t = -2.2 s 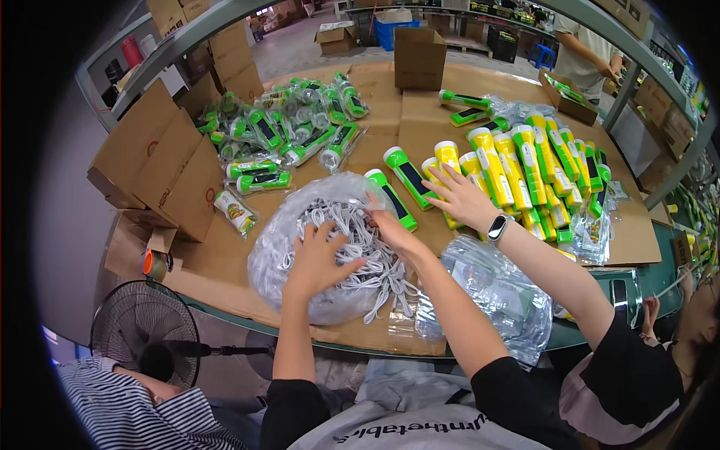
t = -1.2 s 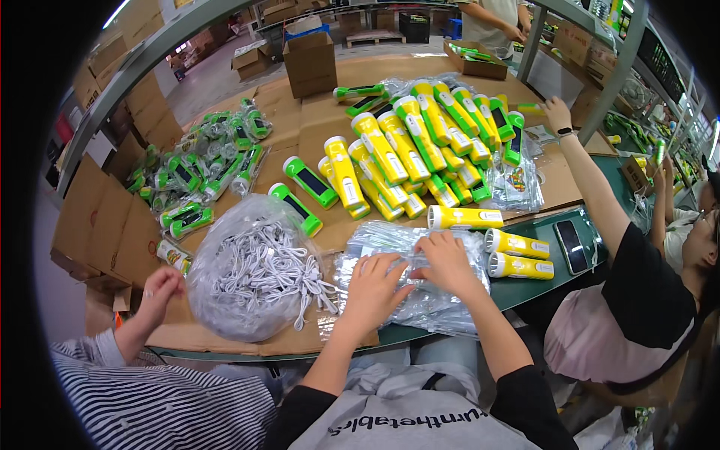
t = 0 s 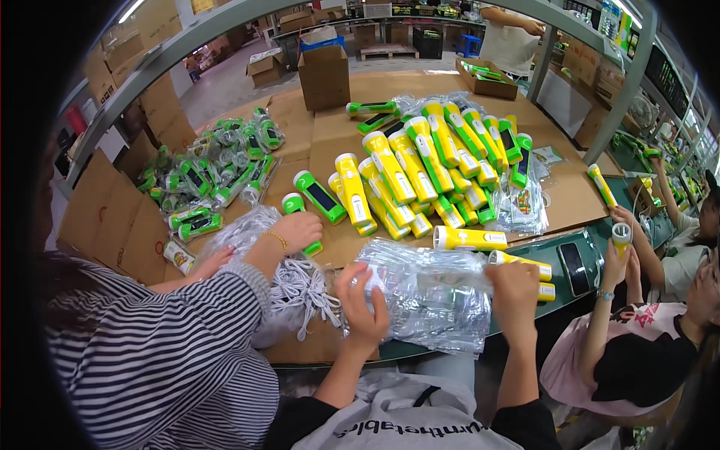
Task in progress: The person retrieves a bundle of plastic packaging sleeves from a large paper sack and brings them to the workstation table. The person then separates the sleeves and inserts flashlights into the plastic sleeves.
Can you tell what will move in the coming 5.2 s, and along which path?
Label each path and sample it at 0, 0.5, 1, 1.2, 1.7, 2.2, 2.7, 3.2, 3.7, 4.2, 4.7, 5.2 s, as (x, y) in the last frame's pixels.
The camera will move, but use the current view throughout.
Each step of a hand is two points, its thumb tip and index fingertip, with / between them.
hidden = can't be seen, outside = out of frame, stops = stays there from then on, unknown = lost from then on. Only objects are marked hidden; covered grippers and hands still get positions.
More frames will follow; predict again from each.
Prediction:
yellow and green flashlight: (540, 291) (540, 291) (540, 291) (540, 291) (540, 291) (540, 291) (540, 291) (540, 291) (528, 290) (558, 284) (449, 282) (463, 283)
clear printed plastic sleeve: (430, 281) (443, 300) (448, 297) (447, 298) (412, 303) (408, 299) (413, 305) (430, 295) (446, 292) (449, 292) (470, 293) (467, 286)
coiled white cord: hidden hidden hidden hidden hidden (290, 275) (337, 281) (421, 298) hidden hidden hidden hidden
left hand: (399, 288)/(384, 265) (443, 319)/(448, 305) (423, 312)/(419, 299) (413, 308)/(406, 293) (394, 299)/(396, 289) (314, 285)/(308, 281) (330, 296)/(327, 289) (423, 326)/(425, 305) (411, 320)/(421, 310) (409, 322)/(415, 316) (429, 317)/(440, 306) (431, 305)/(456, 278)
right hand: (495, 277)/(492, 273) (457, 307)/(458, 307) (435, 310)/(434, 301) (423, 312)/(423, 306) (426, 302)/(427, 302) (445, 299)/(451, 299) (452, 303)/(454, 288) (451, 313)/(455, 298) (502, 294)/(507, 275) (568, 297)/(592, 260) (448, 307)/(463, 263) (504, 288)/(498, 286)

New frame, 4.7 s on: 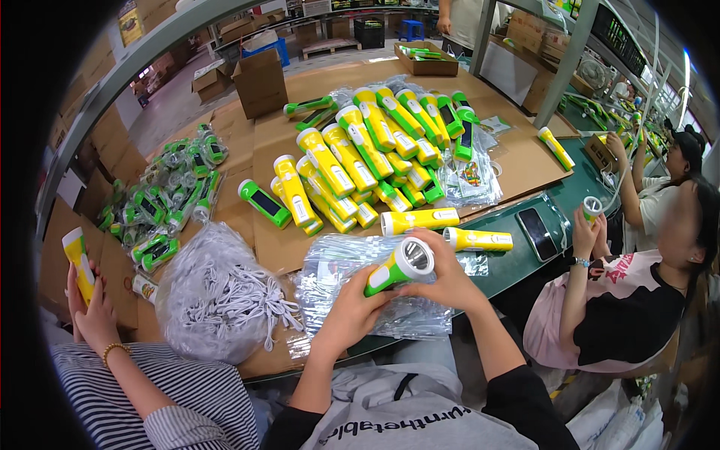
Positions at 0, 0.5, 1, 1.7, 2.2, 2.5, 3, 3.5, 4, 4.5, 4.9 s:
yellow and green flashlight: (398, 268) (412, 267) (410, 269) (419, 278) (293, 312) (158, 177) (184, 182) stops
clear printed plastic sleeve: (422, 276) (419, 269) (415, 265) (423, 278) (291, 310) (158, 177) (184, 182) stops
clear printed plastic sleeve: hidden hidden hidden hidden hidden hidden (375, 275) (371, 269) (377, 267) (385, 275) (390, 309)
left hand: (387, 306)/(396, 294) (387, 294)/(407, 262) (380, 300)/(395, 280) (366, 294)/(355, 281) (231, 271)/(226, 268) (169, 220)/(162, 216) (365, 287)/(362, 274) (369, 271)/(362, 258) (367, 272)/(371, 270) (343, 282)/(345, 279) (318, 295)/(318, 296)
right hand: (405, 293)/(411, 246) (461, 264)/(454, 263) (465, 249)/(454, 246) (368, 292)/(369, 283) (409, 324)/(417, 317) (404, 328)/(409, 324) (388, 283)/(396, 255) (375, 279)/(379, 261) (388, 265)/(390, 265) (421, 254)/(425, 254) (397, 264)/(391, 263)

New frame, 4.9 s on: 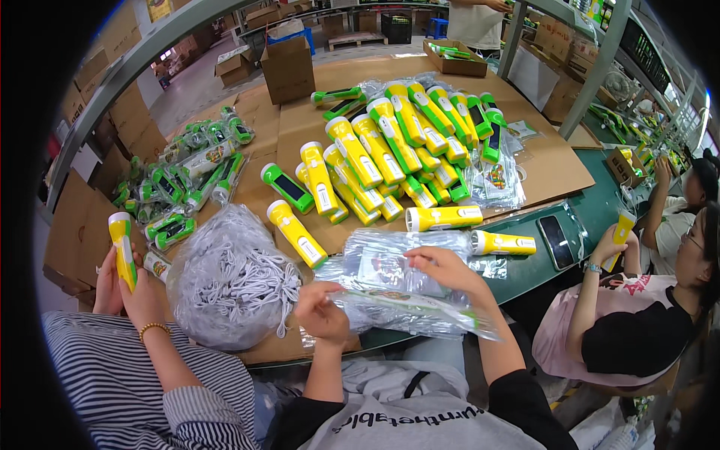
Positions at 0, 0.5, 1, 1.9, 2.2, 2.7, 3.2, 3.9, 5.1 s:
yellow and green flashlight: (297, 234) (297, 234) (297, 234) (297, 234) (297, 234) (297, 234) (297, 234) (287, 237) (417, 314)
clear printed plastic sleeve: (411, 306) (432, 301) (405, 301) (399, 276) (400, 274) (395, 281) (399, 276) (403, 275) (414, 299)
coiled white cord: hidden hidden hidden (269, 280) (267, 278) (259, 271) (387, 278) (398, 280) hidden
left hand: (338, 286)/(339, 287) (371, 296)/(366, 288) (378, 302)/(371, 297) (293, 294)/(287, 282) (287, 294)/(285, 287) (270, 279)/(267, 275) (382, 290)/(386, 283) (295, 246)/(276, 223) (406, 324)/(415, 303)
right hand: (418, 261)/(411, 259) (403, 304)/(398, 293) (384, 309)/(389, 293) (456, 282)/(456, 278) (457, 281)/(457, 277) (455, 287)/(452, 282) (437, 292)/(427, 283) (455, 298)/(444, 289) (441, 272)/(442, 268)

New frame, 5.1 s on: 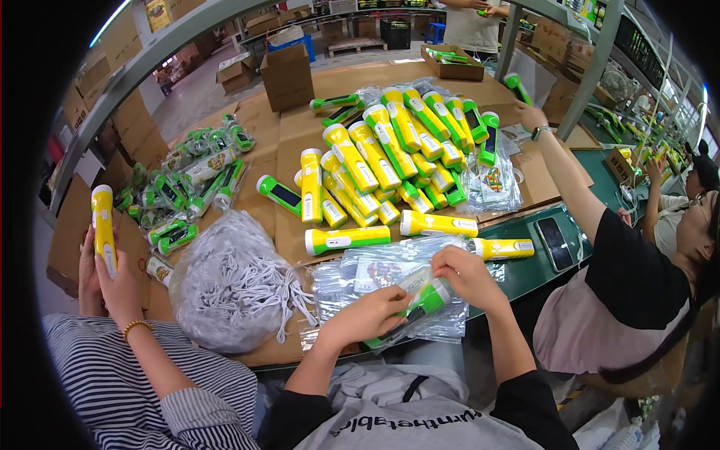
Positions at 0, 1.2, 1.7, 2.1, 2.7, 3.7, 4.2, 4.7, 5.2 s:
yellow and green flashlight: (409, 313) (373, 290) (165, 187) hidden hidden hidden hidden hidden hidden
yellow and green flashlight: (348, 238) (348, 238) (348, 238) (348, 238) (348, 238) (348, 238) (348, 238) (337, 228) (333, 230)
yellow and green flashlight: (439, 225) (439, 225) (439, 225) (439, 225) (439, 225) (439, 225) (439, 225) (414, 219) (411, 220)
pile of yellow and green flashlights: (394, 157) (394, 157) (394, 157) (394, 157) (391, 150) (352, 157) stops
clear printed plastic sleeve: (412, 301) (373, 288) (165, 188) hidden hidden hidden hidden hidden hidden
left hand: (405, 326)/(413, 305) (312, 259)/(308, 253) (187, 178)/(171, 183) (402, 206)/(393, 164) (370, 194)/(369, 159) (374, 169)/(369, 145) (381, 233)/(378, 206) (363, 222)/(361, 208) (384, 289)/(381, 269)
right hand: (439, 274)/(440, 270) (461, 277)/(463, 269) (466, 265)/(467, 254) (486, 130)/(503, 121) (448, 133)/(463, 114) (393, 118)/(395, 111) (459, 212)/(456, 193) (433, 226)/(430, 206) (498, 267)/(501, 240)

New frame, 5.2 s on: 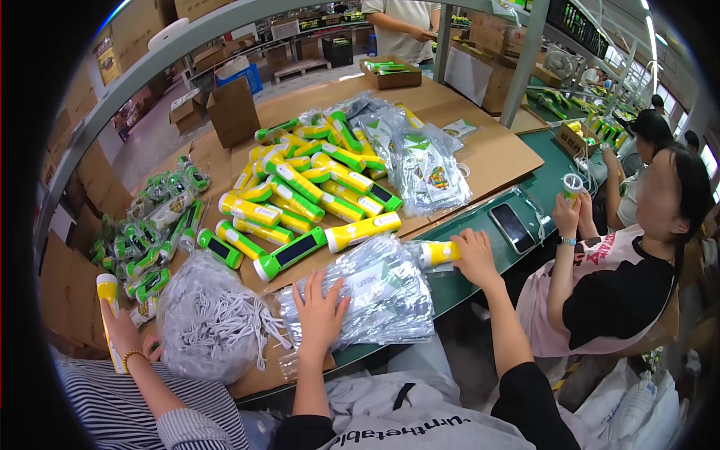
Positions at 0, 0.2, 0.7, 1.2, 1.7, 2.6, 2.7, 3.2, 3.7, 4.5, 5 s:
yellow and green flashlight: (452, 251) (436, 223) (374, 178) stops
clear printed plastic sleeve: (366, 287) (366, 287) (355, 294) (344, 286) (358, 295) (375, 299) (366, 308) (353, 294) (348, 338) (351, 275) (357, 275)
left hand: (349, 302)/(342, 284) (347, 317)/(337, 297) (352, 323)/(332, 290) (332, 303)/(337, 296) (354, 306)/(351, 292) (359, 327)/(358, 308) (351, 341)/(349, 323) (350, 307)/(348, 287) unknown
right hand: (458, 261)/(456, 235) (438, 242)/(445, 217) (379, 224)/(385, 199) (371, 291)/(369, 280) (379, 328)/(384, 323) (559, 169)/(549, 163) (557, 180)/(548, 176) (392, 363)/(391, 352) unknown

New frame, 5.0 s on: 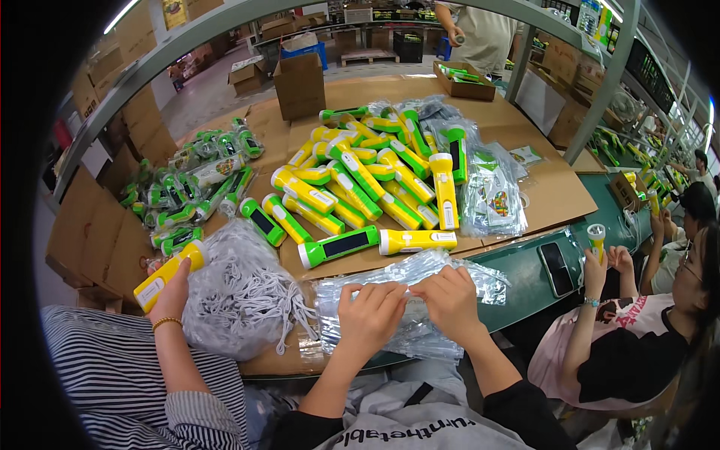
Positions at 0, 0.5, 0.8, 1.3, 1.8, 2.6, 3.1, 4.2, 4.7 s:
yellow and green flashlight: (339, 246) (339, 246) (339, 246) (339, 246) (339, 246) (333, 229) (392, 261) (423, 293) (414, 308)
clear printed plastic sleeve: (411, 290) (440, 287) (414, 300) (402, 296) (400, 295) (409, 296) (418, 294) (432, 298) (434, 293)
coiled white cord: hidden hidden hidden (299, 315) (406, 292) (411, 307) hidden hidden hidden
left hand: (404, 299)/(404, 294) (392, 309)/(393, 304) (383, 309)/(385, 304) (313, 330)/(303, 323) (384, 317)/(390, 300) (320, 254)/(305, 226) (404, 295)/(400, 259) (418, 318)/(412, 293) (402, 321)/(413, 299)
right hand: (420, 292)/(419, 290) (410, 310)/(407, 299) (397, 314)/(398, 310) (467, 289)/(464, 285) (431, 313)/(423, 301) (461, 309)/(454, 301) (446, 306)/(441, 300) (444, 306)/(441, 292) (486, 279)/(488, 266)

